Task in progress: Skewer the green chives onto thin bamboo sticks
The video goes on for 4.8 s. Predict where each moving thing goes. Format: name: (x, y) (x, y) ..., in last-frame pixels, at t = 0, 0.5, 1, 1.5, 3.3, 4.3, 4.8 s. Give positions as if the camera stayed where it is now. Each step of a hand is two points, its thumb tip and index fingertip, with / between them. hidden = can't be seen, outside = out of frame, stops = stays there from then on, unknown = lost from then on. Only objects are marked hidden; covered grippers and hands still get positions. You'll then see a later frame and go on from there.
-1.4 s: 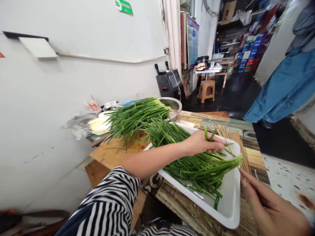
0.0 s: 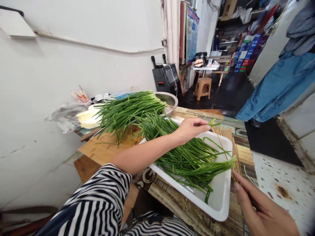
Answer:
bamboo skewer with chives: (228, 165) (228, 162) (226, 161) (226, 160) (237, 181) (236, 178) (236, 176)
left hand: (213, 128)/(210, 127) (215, 134)/(215, 131) (207, 124)/(210, 124) (210, 127)/(213, 126) (205, 147)/(206, 148) (221, 139)/(223, 139) (220, 138)/(222, 138)
right hand: (237, 189)/(232, 173) (235, 184)/(231, 170) (237, 184)/(233, 171) (235, 182)/(231, 169) (245, 211)/(246, 196) unknown

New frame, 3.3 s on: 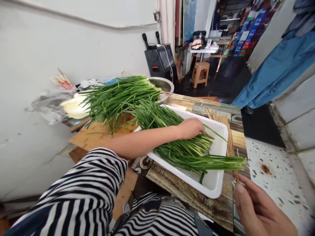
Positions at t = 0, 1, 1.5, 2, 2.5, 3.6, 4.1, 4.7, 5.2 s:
bamboo skewer with chives: (231, 163) (231, 161) (230, 159) (231, 160) (231, 160) (230, 150) (230, 153) (231, 157) (230, 159)
single green chive stalk: hidden (220, 123) (219, 122) (218, 121) (218, 121) (227, 140) hidden hidden hidden
single green chive stalk: hidden hidden hidden hidden hidden hidden hidden (218, 132) (219, 119)
left hand: (201, 133)/(202, 135) (218, 125)/(220, 124) (217, 123)/(219, 123) (216, 122)/(218, 122) (217, 122)/(219, 122) (224, 143)/(230, 142) (213, 140)/(215, 140) (217, 134)/(218, 135) (217, 122)/(219, 122)

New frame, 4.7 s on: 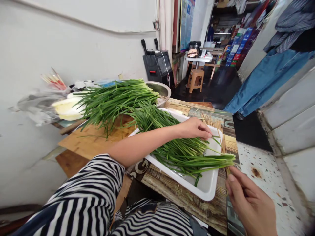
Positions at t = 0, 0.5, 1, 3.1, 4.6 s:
bamboo skewer with chives: (224, 160) (224, 162) (223, 163) (208, 163) (217, 149)
single green chive stalk: (213, 136) (213, 124) (213, 124) hidden hidden
left hand: (212, 138)/(213, 139) (212, 127)/(213, 126) (212, 126)/(213, 126) (163, 153)/(171, 147) (196, 141)/(197, 142)
right hand: (228, 178)/(228, 169) (227, 180)/(227, 171) (226, 181)/(226, 171) (215, 182)/(213, 171) (223, 162)/(222, 154)

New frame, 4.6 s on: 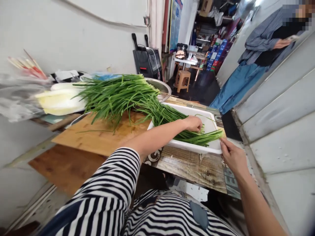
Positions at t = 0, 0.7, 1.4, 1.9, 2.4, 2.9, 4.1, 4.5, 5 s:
left hand: (198, 131)/(199, 132) (203, 117)/(206, 117) (208, 117)/(209, 116) stops

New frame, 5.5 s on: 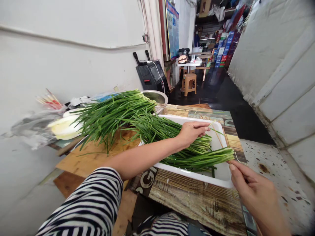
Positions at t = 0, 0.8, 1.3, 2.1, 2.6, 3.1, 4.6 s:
bamboo skewer with chives: (224, 155) (225, 162) (228, 166) stops
left hand: (209, 128)/(211, 124) (204, 143)/(205, 143) (199, 152)/(199, 152) (212, 135)/(213, 134) (212, 135)/(210, 134) (213, 134)/(211, 133) (198, 147)/(198, 147)
right hand: (230, 168)/(227, 162) (232, 176)/(227, 168) (235, 183)/(231, 175) (233, 180)/(228, 172) (233, 181)/(229, 172) stops

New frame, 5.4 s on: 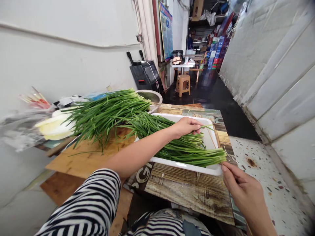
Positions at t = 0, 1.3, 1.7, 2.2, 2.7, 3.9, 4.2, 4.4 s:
left hand: (201, 127)/(206, 129) (194, 138)/(195, 137) (193, 139)/(195, 137) (201, 129)/(203, 128) (205, 130)/(204, 127) stops

